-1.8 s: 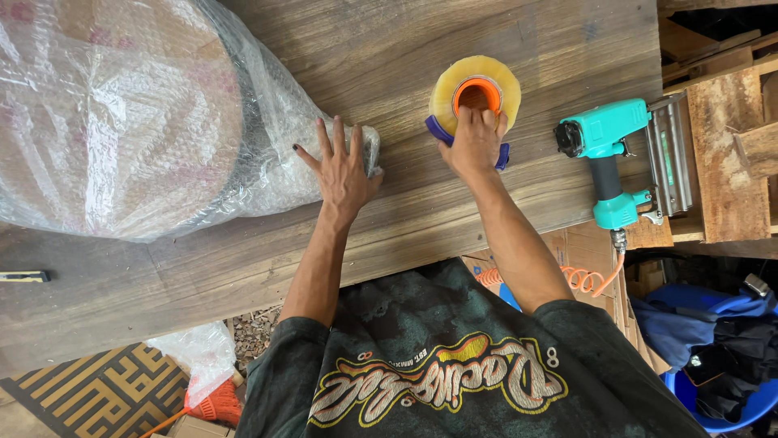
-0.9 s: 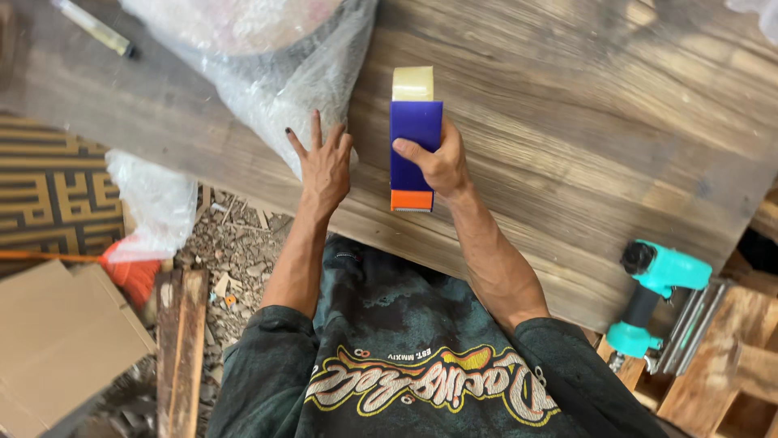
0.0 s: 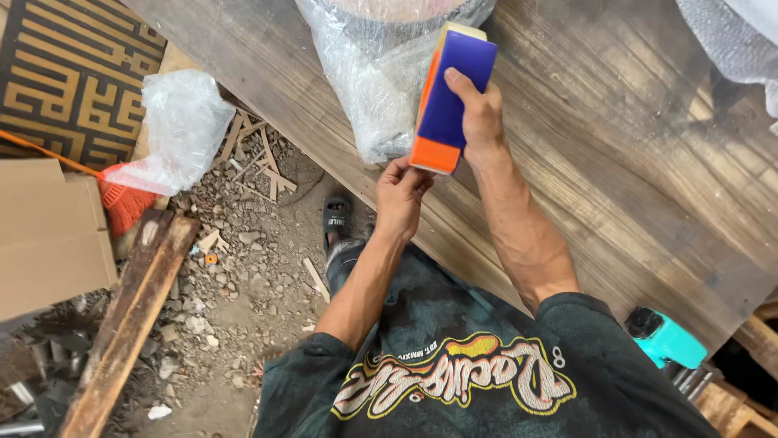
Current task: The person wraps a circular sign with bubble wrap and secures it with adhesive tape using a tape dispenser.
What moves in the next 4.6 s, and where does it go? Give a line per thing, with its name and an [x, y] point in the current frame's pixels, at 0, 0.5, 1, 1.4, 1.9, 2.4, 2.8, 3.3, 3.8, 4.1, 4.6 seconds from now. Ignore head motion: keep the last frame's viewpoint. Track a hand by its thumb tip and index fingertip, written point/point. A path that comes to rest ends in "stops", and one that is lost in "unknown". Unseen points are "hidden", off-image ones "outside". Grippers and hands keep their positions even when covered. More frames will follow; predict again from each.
bubble-wrapped round sign: [395, 18] [395, 18] [395, 18] [395, 18] [395, 18] [395, 18] [384, 3] outside outside outside outside
blue and orange tape dispenser with clear tape: [452, 95] [427, 101] [411, 88] [410, 51] [380, 67] [388, 45] [395, 42] [401, 42] [410, 21] [412, 0] outside
left hand: [424, 166]/[422, 156] [397, 172]/[392, 164] [376, 163]/[378, 167] [375, 195]/[374, 190] [372, 166]/[372, 166] [378, 154]/[366, 164] [406, 153]/[359, 96] [409, 131]/[371, 97] [422, 140]/[367, 101] [416, 122]/[375, 88] [381, 95]/[385, 102]
right hand: [452, 69]/[453, 71] [430, 68]/[423, 82] [398, 69]/[405, 68] [385, 49]/[403, 31] [349, 100]/[375, 54] [359, 77]/[386, 34] [367, 72]/[390, 31] [376, 62]/[397, 31] [389, 26]/[401, 13] [385, 10]/outside [356, 34]/[393, 1]

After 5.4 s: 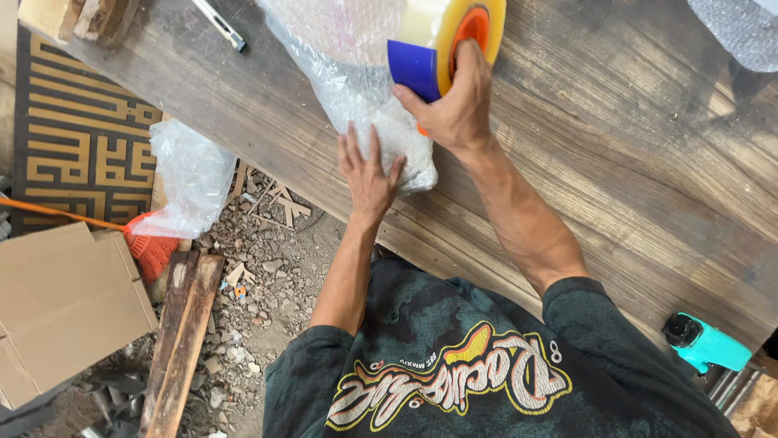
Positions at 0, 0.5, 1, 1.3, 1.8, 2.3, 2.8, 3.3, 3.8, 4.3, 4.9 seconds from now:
bubble-wrapped round sign: [359, 18] outside [400, 3] [411, 25] [433, 60] [444, 19] outside outside outside outside [396, 15]
blue and orange tape dispenser with clear tape: [447, 49] [521, 154] [601, 154] stops
left hand: [403, 154]/[389, 132] [406, 149]/[361, 120] [433, 172]/[406, 140] [453, 195]/[439, 164] [514, 223]/[502, 187] [498, 201]/[498, 182] [367, 35]/outside outside outside outside [307, 31]/[283, 39]
right hand: [390, 88]/[446, 57] [475, 171]/[507, 152] [420, 195]/[457, 149] [466, 190]/[486, 166] [518, 199]/[550, 168] [478, 188]/[541, 161] [407, 113]/[461, 72] [331, 33]/outside outside outside outside

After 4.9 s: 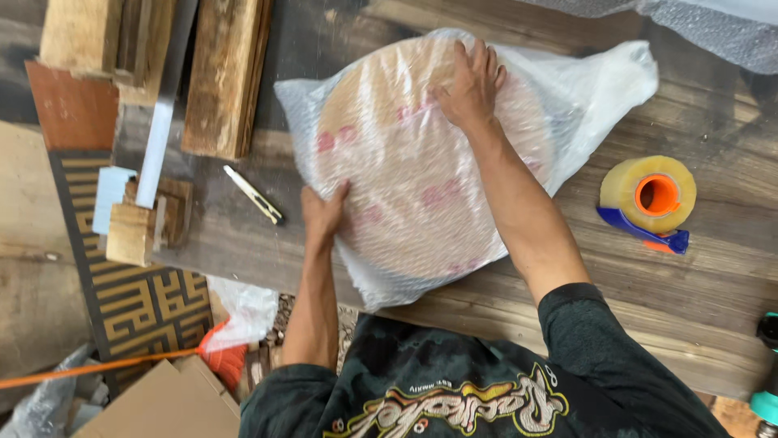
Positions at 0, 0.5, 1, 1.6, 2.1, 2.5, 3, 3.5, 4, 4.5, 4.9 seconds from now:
bubble-wrapped round sign: [432, 158] [469, 160] [472, 151] [485, 134] [482, 136] [481, 137] [483, 140] [484, 144] [493, 160] [475, 164] [422, 169]
left hand: [346, 182]/[321, 186] [335, 197]/[345, 195] [358, 193]/[360, 190] [373, 186]/[359, 182] [373, 187]/[358, 180] [376, 186]/[373, 187] [374, 183]/[373, 183] [376, 187]/[377, 184] [367, 174]/[385, 173] [391, 197]/[411, 191] [390, 231]/[399, 221]
right hand: [423, 94]/[454, 43] [443, 218]/[480, 176] [487, 237]/[557, 237] [542, 195]/[597, 191] [532, 205]/[569, 205] [393, 250]/[406, 201] [405, 237]/[407, 196] [423, 226]/[403, 204] [426, 243]/[421, 208] [417, 250]/[396, 231] [390, 278]/[369, 271]

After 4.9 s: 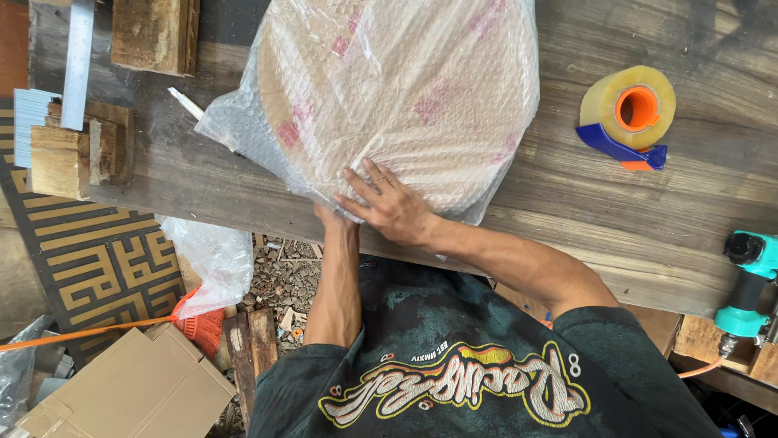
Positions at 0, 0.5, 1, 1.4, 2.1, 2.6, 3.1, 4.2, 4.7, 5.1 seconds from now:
bubble-wrapped round sign: [395, 83] [446, 88] [459, 118] [460, 125] [460, 122] [468, 111] [495, 93] [461, 114] stops
blue and orange tape dispenser with clear tape: [628, 116] [628, 116] [628, 116] [628, 116] [628, 116] [628, 116] [628, 116] [670, 138] [542, 172] [522, 166]
left hand: [363, 156]/[374, 150] [399, 186]/[402, 178] [422, 223]/[422, 217] [438, 221]/[442, 219] [443, 212]/[442, 213] [463, 226]/[459, 229] [602, 212]/[591, 211] [590, 197]/[586, 185] [485, 233]/[490, 242] [433, 271]/[437, 267]
right hand: [365, 204]/[341, 196] [447, 212]/[418, 213] [474, 236]/[454, 229] [459, 246]/[460, 228] [449, 236]/[459, 218] [493, 226]/[501, 223] [607, 162]/[650, 135] [714, 119]/[695, 129] [573, 159]/[562, 151] [530, 167]/[541, 147]

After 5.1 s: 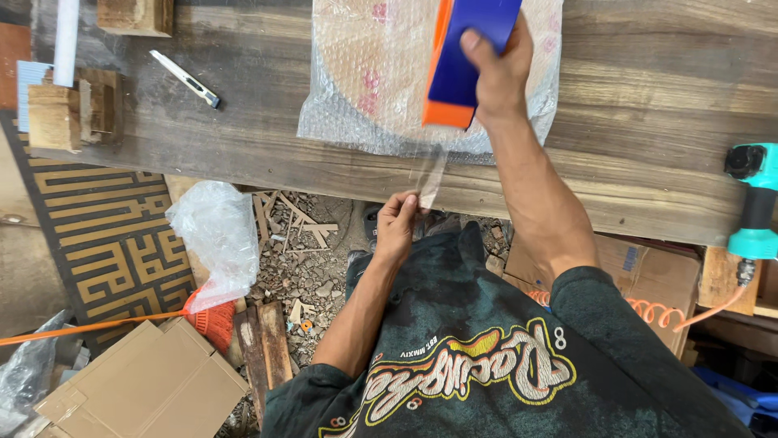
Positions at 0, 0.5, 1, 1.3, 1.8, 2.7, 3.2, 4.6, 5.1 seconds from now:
bubble-wrapped round sign: [419, 43] [419, 43] [419, 43] [419, 43] [419, 43] [419, 43] [429, 48] [434, 32] [432, 24]
blue and orange tape dispenser with clear tape: [472, 49] [444, 117] [466, 110] [476, 96] [458, 90] [458, 131] [453, 152] [440, 21] [447, 14]
left hand: [411, 197]/[415, 195] [399, 161]/[407, 170] [407, 155]/[408, 154] [412, 168]/[404, 169] [411, 160]/[413, 156] [414, 184]/[415, 186] [413, 150]/[429, 117] [425, 126]/[416, 120] [449, 120]/[408, 56]
right hand: [470, 32]/[482, 17] [421, 175]/[458, 132] [444, 159]/[479, 124] [453, 141]/[488, 108] [432, 148]/[470, 111] [439, 194]/[472, 154] [438, 211]/[467, 171] [432, 28]/[451, 7] [421, 37]/[441, 15]

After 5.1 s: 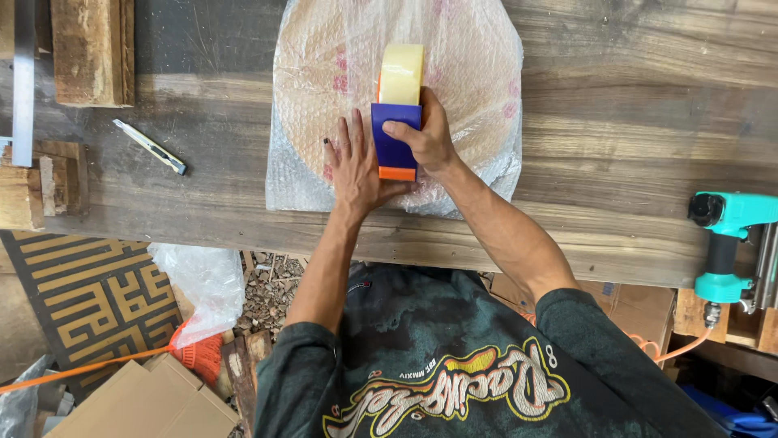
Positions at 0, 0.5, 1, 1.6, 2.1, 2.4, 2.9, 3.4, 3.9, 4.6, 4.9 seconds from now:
bubble-wrapped round sign: [396, 88] [397, 84] [389, 82] [394, 85] [398, 82] [397, 82] [416, 84] [444, 87] stops
blue and orange tape dispenser with clear tape: [399, 109] [406, 58] [380, 71] [354, 81] [380, 71] [483, 72] [578, 153] [576, 172] stops
left hand: [416, 185]/[372, 123] [418, 197]/[374, 127] [391, 161]/[388, 153] [390, 169]/[381, 152] [386, 172]/[386, 147] [399, 153]/[370, 119] [427, 167]/[412, 127] [484, 186]/[482, 150] [485, 178]/[498, 151] [482, 182]/[494, 133] [489, 163]/[488, 137]
right hand: [376, 128]/[396, 102] [396, 53]/[406, 33] [351, 126]/[386, 80] [314, 137]/[358, 116] [330, 116]/[369, 101] [414, 100]/[468, 80] [521, 154]/[565, 150] [521, 184]/[558, 167] [495, 204]/[529, 174] [482, 209]/[497, 190] [503, 207]/[515, 183]

